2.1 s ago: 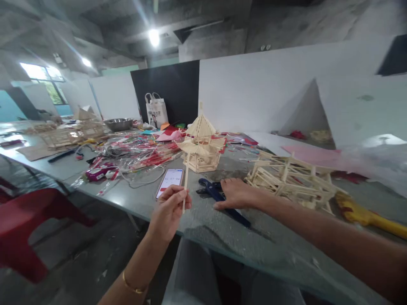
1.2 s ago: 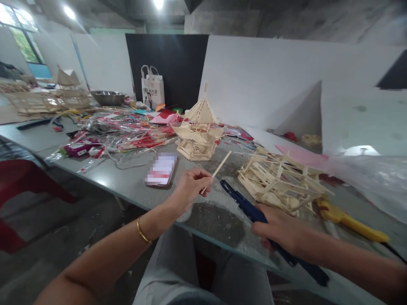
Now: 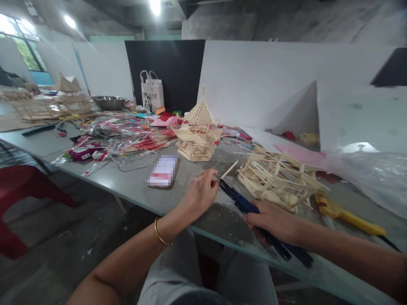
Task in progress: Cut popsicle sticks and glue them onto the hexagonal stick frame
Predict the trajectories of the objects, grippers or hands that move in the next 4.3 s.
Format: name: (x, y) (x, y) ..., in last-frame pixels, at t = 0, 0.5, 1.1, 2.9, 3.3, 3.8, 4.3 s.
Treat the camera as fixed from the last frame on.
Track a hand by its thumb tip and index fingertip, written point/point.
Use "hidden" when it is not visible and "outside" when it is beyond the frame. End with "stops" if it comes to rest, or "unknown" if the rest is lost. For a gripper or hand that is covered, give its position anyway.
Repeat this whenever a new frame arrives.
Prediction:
blue-handled cutter: (253, 213) (254, 212) (254, 209) hidden (216, 185) (222, 191) (222, 191)
thin wooden stick: (226, 173) (228, 173) (232, 173) (212, 169) (217, 164) (306, 152) hidden
left hand: (217, 182)/(218, 175) (222, 181)/(221, 169) (221, 182)/(224, 171) (211, 169)/(209, 174) (222, 162)/(218, 166) (302, 156)/(294, 157) (294, 165)/(290, 167)

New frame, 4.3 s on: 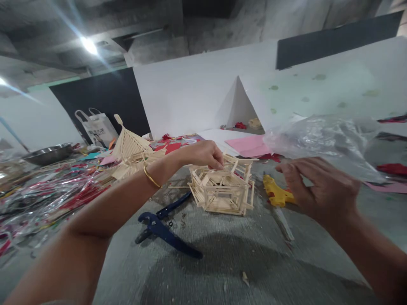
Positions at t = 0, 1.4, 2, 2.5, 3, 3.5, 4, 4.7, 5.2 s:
thin wooden stick: hidden hidden (209, 152) (164, 171) (150, 166) (154, 185) (155, 193) hidden hidden
thin wooden stick: hidden hidden hidden hidden hidden (163, 181) (160, 185) (167, 203) (151, 175)
left hand: (220, 170)/(220, 172) (220, 172)/(223, 173) (203, 155)/(206, 156) (164, 175)/(164, 176) (148, 169)/(150, 171) (158, 185)/(157, 189) (159, 193)/(159, 193) (154, 193)/(162, 195) (154, 184)/(154, 184)
right hand: (287, 169)/(280, 173) (277, 167)/(280, 177) (317, 159)/(302, 162) (153, 232)/(164, 209) (156, 190)/(158, 180) (156, 184)/(166, 183) (154, 186)/(164, 185) (155, 199)/(166, 202) (155, 193)/(157, 194)

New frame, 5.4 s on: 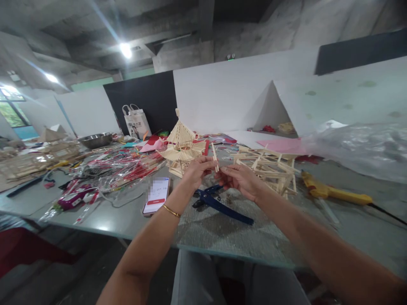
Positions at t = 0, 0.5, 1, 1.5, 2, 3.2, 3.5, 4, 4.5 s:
blue-handled cutter: (216, 202) (216, 202) (216, 202) (215, 202) (227, 205) (246, 201) (246, 200) stops
thin wooden stick: (215, 158) (218, 158) (219, 156) (195, 154) (190, 156) (216, 177) stops
left hand: (219, 164)/(216, 164) (221, 164)/(218, 166) (224, 164)/(220, 168) (201, 160)/(198, 162) (197, 159)/(193, 167) (213, 186)/(213, 186) stops
right hand: (218, 169)/(218, 174) (217, 172)/(217, 176) (217, 170)/(217, 176) (212, 215)/(210, 192) (232, 215)/(228, 211) (234, 205)/(239, 206) (232, 205)/(239, 205) (234, 203)/(240, 206) (235, 201)/(239, 205)

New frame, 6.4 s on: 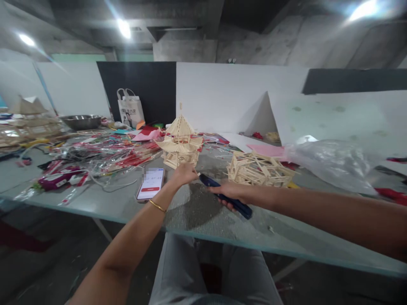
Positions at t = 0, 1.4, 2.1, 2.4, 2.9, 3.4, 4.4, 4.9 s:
blue-handled cutter: (224, 195) (213, 191) (227, 201) stops
thin wooden stick: (196, 173) (279, 156) (274, 164) hidden hidden hidden (305, 153) (308, 154)
yellow hot glue gun: (293, 185) (293, 185) (293, 185) (293, 185) (293, 185) (294, 190) (345, 181) (339, 181)
left hand: (195, 177)/(195, 178) (272, 156)/(269, 157) (270, 164)/(269, 166) (269, 164)/(271, 167) (270, 166)/(271, 168) (271, 164)/(271, 167) (321, 151)/(304, 153) (321, 155)/(306, 157)
right hand: (208, 188)/(219, 200) (210, 217)/(215, 203) (319, 174)/(313, 183) (320, 174)/(316, 184) (316, 175)/(316, 186) (302, 197)/(297, 198) (325, 183)/(329, 180) (322, 183)/(323, 179)

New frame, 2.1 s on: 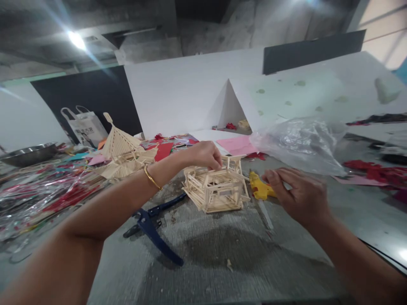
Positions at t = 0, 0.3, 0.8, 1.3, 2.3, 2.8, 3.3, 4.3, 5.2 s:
thin wooden stick: (224, 168) hidden hidden hidden (243, 152) (246, 153) (244, 153) (239, 152) (233, 156)
yellow hot glue gun: (261, 188) (261, 188) (261, 188) (260, 188) (298, 180) (291, 181) (289, 181) (286, 182) (290, 182)
left hand: (218, 169)/(220, 171) (218, 170)/(221, 172) (219, 171)/(222, 173) (218, 169)/(221, 172) (258, 148)/(244, 152) (258, 153)/(246, 157) (249, 154)/(244, 157) (241, 156)/(239, 154) (237, 150)/(234, 153)
right hand: (268, 174)/(266, 184) (271, 173)/(271, 184) (271, 171)/(274, 184) (269, 194)/(265, 195) (276, 184)/(280, 180) (272, 186)/(274, 180) (269, 186)/(272, 180) (267, 187)/(271, 186) (269, 187)/(273, 183)

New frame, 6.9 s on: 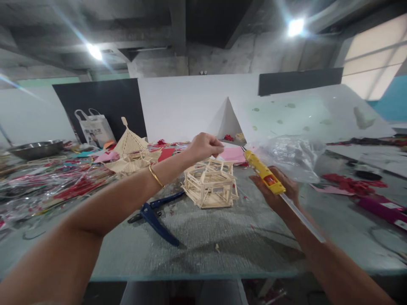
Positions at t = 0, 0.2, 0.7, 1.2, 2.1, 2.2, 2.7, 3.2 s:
thin wooden stick: (227, 147) (223, 162) (222, 166) stops
yellow hot glue gun: (263, 171) (260, 172) (256, 175) (256, 175) (255, 175) (255, 176) (254, 176) (251, 175)
left hand: (223, 150)/(222, 152) (220, 161)/(222, 162) (217, 166)/(219, 166) (213, 167)/(216, 168) stops
right hand: (252, 177)/(260, 178) (250, 178)/(255, 176) (246, 179)/(253, 177) (246, 180)/(252, 177) (246, 182)/(252, 177) (245, 182)/(252, 177) (246, 181)/(251, 178) (244, 182)/(249, 179)

